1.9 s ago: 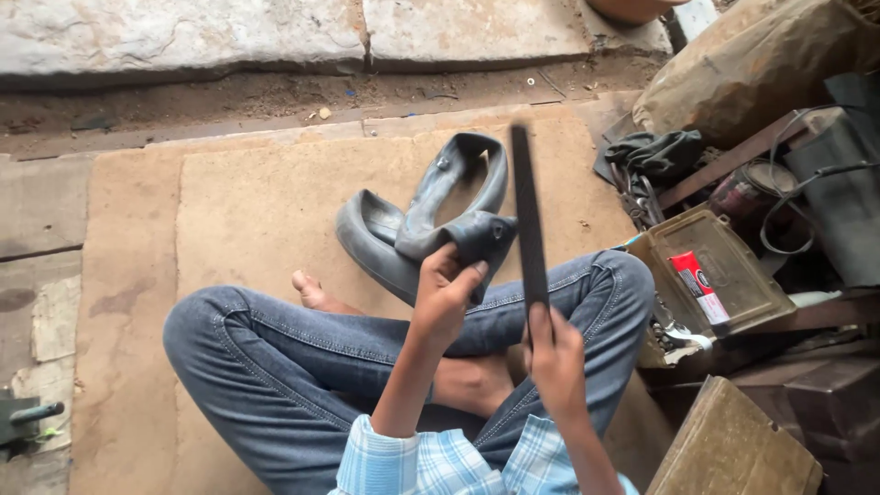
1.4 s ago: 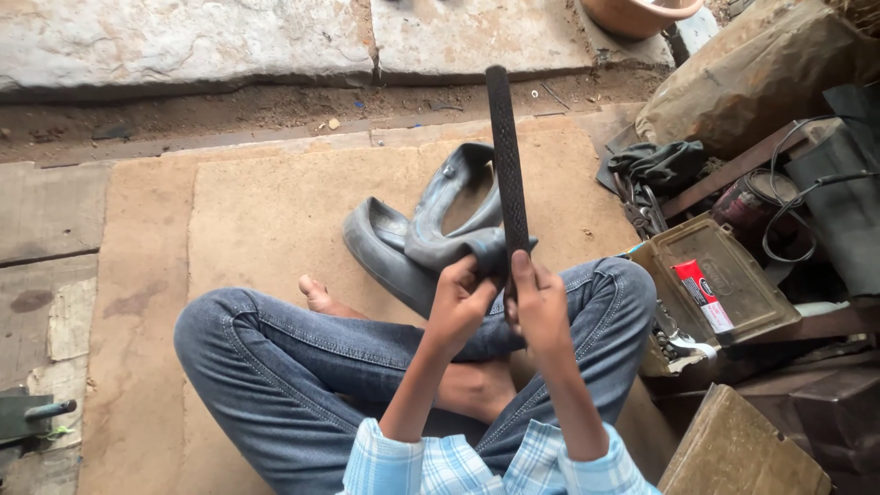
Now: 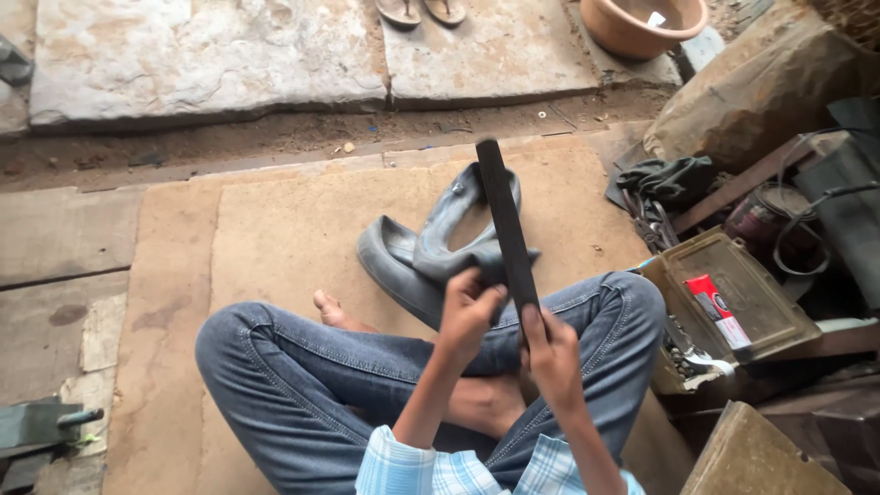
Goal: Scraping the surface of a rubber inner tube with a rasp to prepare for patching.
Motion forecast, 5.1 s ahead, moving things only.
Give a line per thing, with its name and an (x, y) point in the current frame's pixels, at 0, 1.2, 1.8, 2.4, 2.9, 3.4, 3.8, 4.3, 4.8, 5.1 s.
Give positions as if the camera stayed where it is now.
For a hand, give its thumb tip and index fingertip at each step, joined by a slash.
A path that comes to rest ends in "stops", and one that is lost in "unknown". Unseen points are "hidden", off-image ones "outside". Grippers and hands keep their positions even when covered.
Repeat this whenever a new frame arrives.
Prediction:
gray rubber inner tube: (437, 256) (438, 257) (443, 253) (440, 257) (430, 248) (423, 241) (428, 254) (434, 257) (437, 256) (432, 246)
long dark metal rasp: (514, 254) (527, 214) (504, 241) (511, 242) (520, 283) (498, 319) (539, 255) (524, 228) (524, 255) (504, 298)
left hand: (503, 290)/(503, 286) (502, 290)/(506, 292) (490, 282)/(494, 270) (491, 278)/(489, 289) (492, 277)/(489, 279) (457, 266)/(466, 254) (480, 279)/(484, 264) (504, 295)/(508, 280) (501, 294)/(493, 296) (469, 274)/(468, 258)
right hand: (529, 306)/(519, 335) (533, 268)/(516, 302) (512, 299)/(500, 331) (523, 299)/(514, 327) (535, 336)/(526, 359) (525, 364)/(518, 381) (555, 313)/(549, 347) (540, 282)/(534, 314) (537, 309)/(530, 336) (523, 347)/(516, 372)

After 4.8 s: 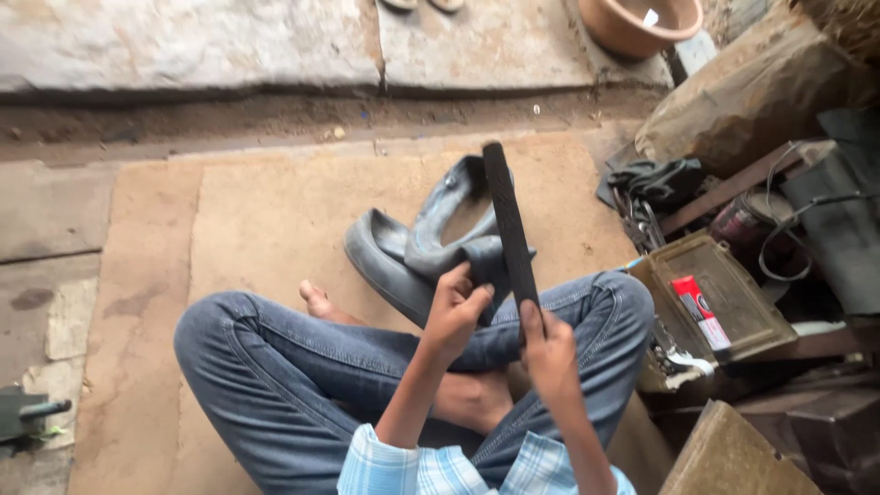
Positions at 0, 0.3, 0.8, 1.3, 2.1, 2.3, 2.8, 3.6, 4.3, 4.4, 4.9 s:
long dark metal rasp: (514, 250) (494, 293) (485, 249) (514, 237) (488, 277) (496, 274) (487, 307) (514, 259) (523, 248) (516, 231) (505, 245)
left hand: (491, 289)/(483, 291) (459, 270)/(459, 253) (481, 284)/(485, 274) (486, 286)/(485, 285) (456, 275)/(462, 254) (464, 273)/(468, 260) (435, 265)/(440, 236) (488, 289)/(485, 280) (493, 287)/(495, 283) (488, 283)/(491, 271) (484, 284)/(488, 267)
right hand: (527, 305)/(520, 331) (513, 342)/(506, 368) (506, 300)/(499, 331) (524, 297)/(513, 329) (512, 339)/(504, 359) (516, 328)/(513, 356) (513, 355)/(511, 386) (517, 314)/(508, 343) (520, 300)/(516, 329) (521, 290)/(519, 321) (511, 299)/(507, 327)

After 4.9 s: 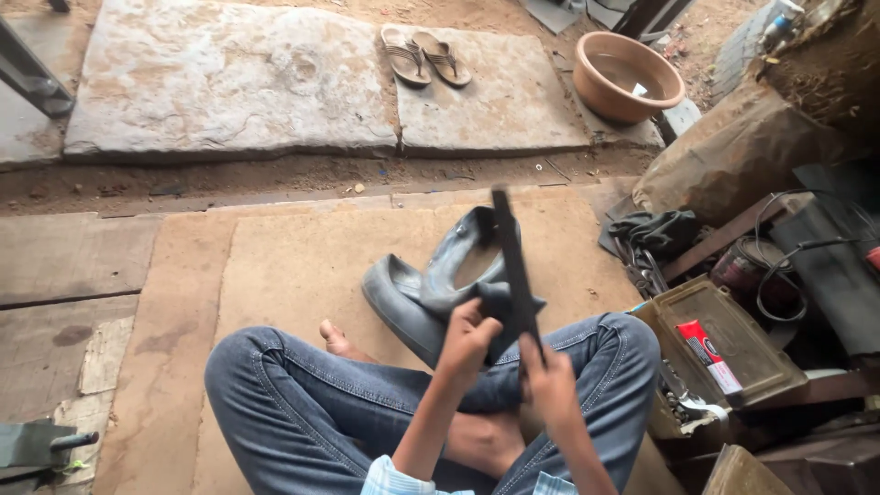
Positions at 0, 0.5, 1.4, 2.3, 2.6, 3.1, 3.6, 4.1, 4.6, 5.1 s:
gray rubber inner tube: (443, 294) (441, 272) (442, 284) (439, 279) (443, 288) (435, 284) (448, 281) (448, 281) (453, 282) (446, 283)
long dark metal rasp: (520, 289) (507, 374) (501, 282) (498, 357) (532, 282) (514, 280) (520, 318) (515, 344) (536, 314) (530, 284)
left hand: (499, 325)/(503, 309) (448, 292)/(455, 272) (474, 311)/(483, 291) (450, 299)/(454, 277) (492, 323)/(501, 310) (487, 308)/(490, 298) (491, 301)/(496, 291) (481, 298)/(483, 275) (493, 301)/(493, 278) (497, 304)/(494, 285)
right hand: (525, 341)/(521, 369) (539, 436)/(542, 457) (523, 333)/(520, 363) (515, 407)/(506, 414) (542, 334)/(532, 368) (523, 333)/(519, 367) (537, 382)/(534, 385) (533, 399)/(525, 426) (555, 368)/(545, 410) (548, 320)/(538, 361)

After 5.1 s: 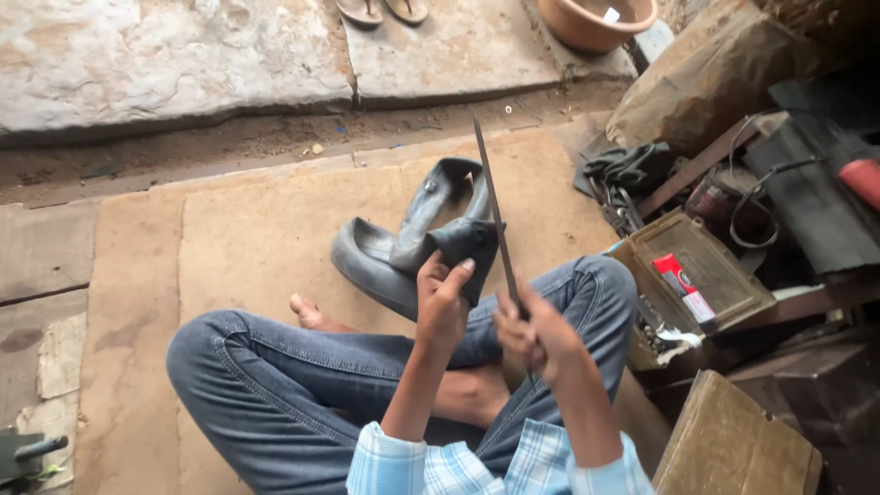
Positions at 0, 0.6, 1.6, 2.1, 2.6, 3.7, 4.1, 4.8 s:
long dark metal rasp: (502, 239) (522, 215) (509, 246) (497, 275) (488, 307) (476, 307) (497, 254) (483, 296)
left hand: (470, 262)/(465, 244) (491, 275)/(495, 261) (484, 277)/(488, 275) (467, 268)/(471, 253) (444, 261)/(449, 235) (426, 265)/(429, 246) (463, 271)/(468, 255) (456, 270)/(462, 251)
right hand: (522, 273)/(514, 316) (533, 266)/(528, 307) (523, 296)/(520, 332) (514, 327)/(516, 359) (512, 354)/(510, 357) (501, 353)/(496, 367) (510, 301)/(503, 331) (505, 345)/(501, 368)

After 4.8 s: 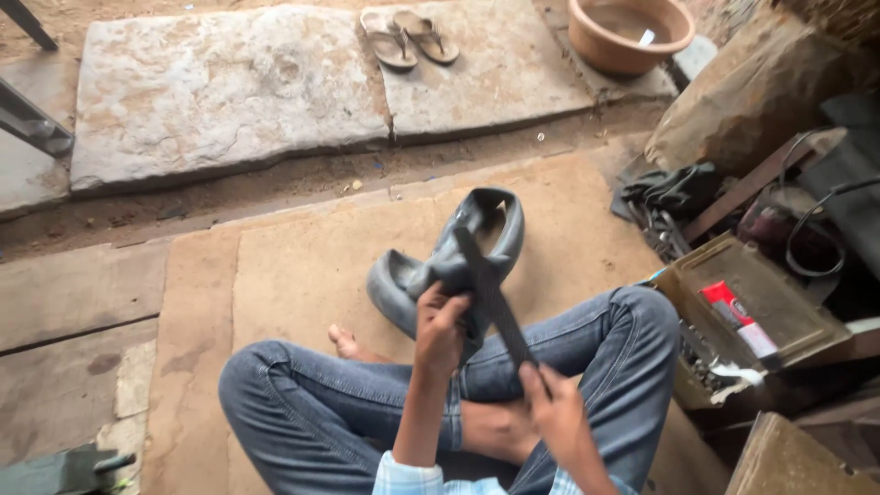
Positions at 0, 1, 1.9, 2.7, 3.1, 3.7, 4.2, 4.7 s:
long dark metal rasp: (502, 319) (526, 235) (509, 299) (500, 275) (506, 309) (525, 261) (492, 274) (513, 290)
left hand: (470, 295)/(476, 276) (491, 295)/(494, 273) (479, 289)/(477, 266) (482, 297)/(480, 270) (471, 283)/(473, 270) (461, 283)/(463, 259) (472, 293)/(473, 268) (490, 301)/(491, 277)
right hand: (526, 370)/(523, 393) (548, 286)/(540, 321) (527, 351)/(535, 367) (517, 324)/(520, 352) (528, 362)/(530, 388) (546, 330)/(542, 361) (513, 328)/(517, 361) (534, 342)/(536, 354)

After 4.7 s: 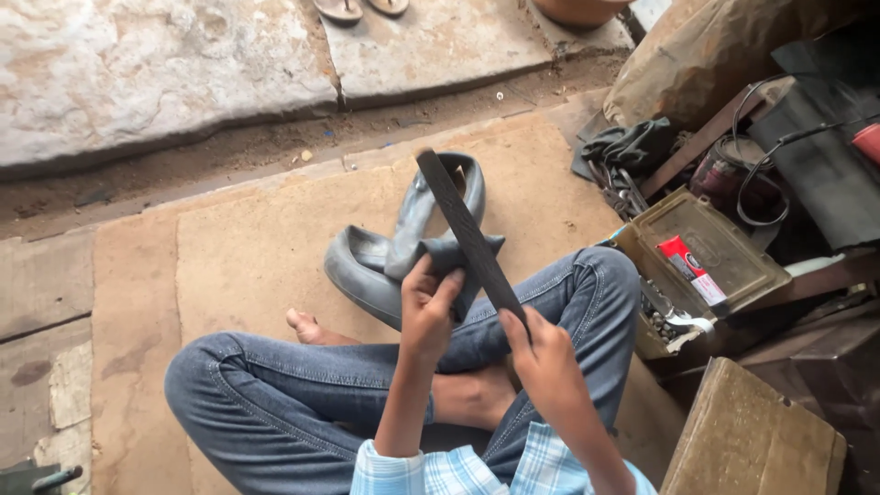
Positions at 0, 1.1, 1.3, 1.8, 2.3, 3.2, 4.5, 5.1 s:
gray rubber inner tube: (410, 250) (402, 248) (414, 255) (414, 244) (404, 250) (408, 249) (399, 269) (407, 262)
long dark metal rasp: (483, 263) (484, 307) (492, 237) (479, 254) (501, 313) (472, 237) (478, 239) (480, 244)
left hand: (460, 275)/(461, 251) (434, 266)/(433, 240) (474, 282)/(476, 265) (458, 272)/(463, 255) (457, 270)/(458, 248) (452, 272)/(451, 254) (458, 289)/(459, 268) (468, 285)/(469, 276)
right hand: (506, 314)/(508, 326) (511, 357)/(503, 379) (509, 295)/(505, 325) (504, 303)/(503, 339) (523, 366)/(521, 399) (499, 291)/(495, 328) (496, 295)/(487, 325) (502, 301)/(498, 286)

